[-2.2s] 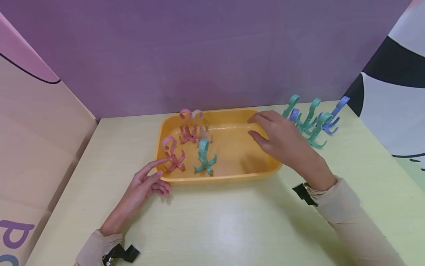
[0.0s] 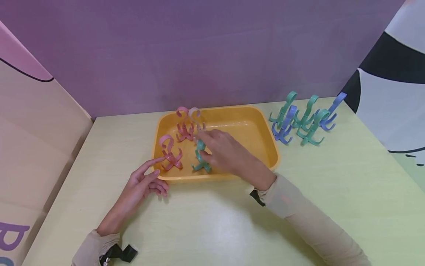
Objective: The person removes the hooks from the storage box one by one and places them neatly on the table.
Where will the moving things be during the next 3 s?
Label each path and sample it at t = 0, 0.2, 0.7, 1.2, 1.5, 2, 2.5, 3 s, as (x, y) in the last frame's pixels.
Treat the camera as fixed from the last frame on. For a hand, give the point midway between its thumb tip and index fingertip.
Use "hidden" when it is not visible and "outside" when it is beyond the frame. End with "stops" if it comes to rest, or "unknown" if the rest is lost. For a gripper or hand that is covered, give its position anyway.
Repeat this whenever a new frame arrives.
green plastic hook: (201, 156) (202, 154) (208, 147) (215, 144) (221, 145) (235, 147) (248, 143) (268, 129)
right hand: (207, 147) (207, 144) (215, 137) (224, 133) (230, 135) (245, 139) (260, 134) (281, 121)

